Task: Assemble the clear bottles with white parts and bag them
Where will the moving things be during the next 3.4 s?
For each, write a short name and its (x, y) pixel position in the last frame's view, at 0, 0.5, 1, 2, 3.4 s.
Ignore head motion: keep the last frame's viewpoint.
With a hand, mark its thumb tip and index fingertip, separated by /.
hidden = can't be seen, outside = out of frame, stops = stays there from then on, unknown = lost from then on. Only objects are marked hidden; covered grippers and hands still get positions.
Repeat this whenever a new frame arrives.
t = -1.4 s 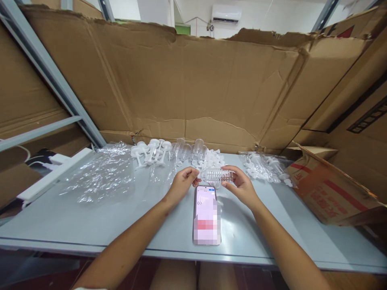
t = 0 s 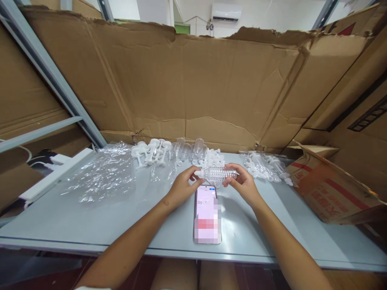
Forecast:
clear plastic bottle with spring: (220, 174) (219, 177) (219, 177) (217, 182) (217, 178)
small white nozzle cap: (199, 173) (197, 177) (198, 177) (201, 181) hidden
right hand: (227, 178)/(227, 167) (225, 183)/(225, 170) (225, 183)/(225, 171) (227, 176)/(225, 176) (222, 180)/(222, 173)

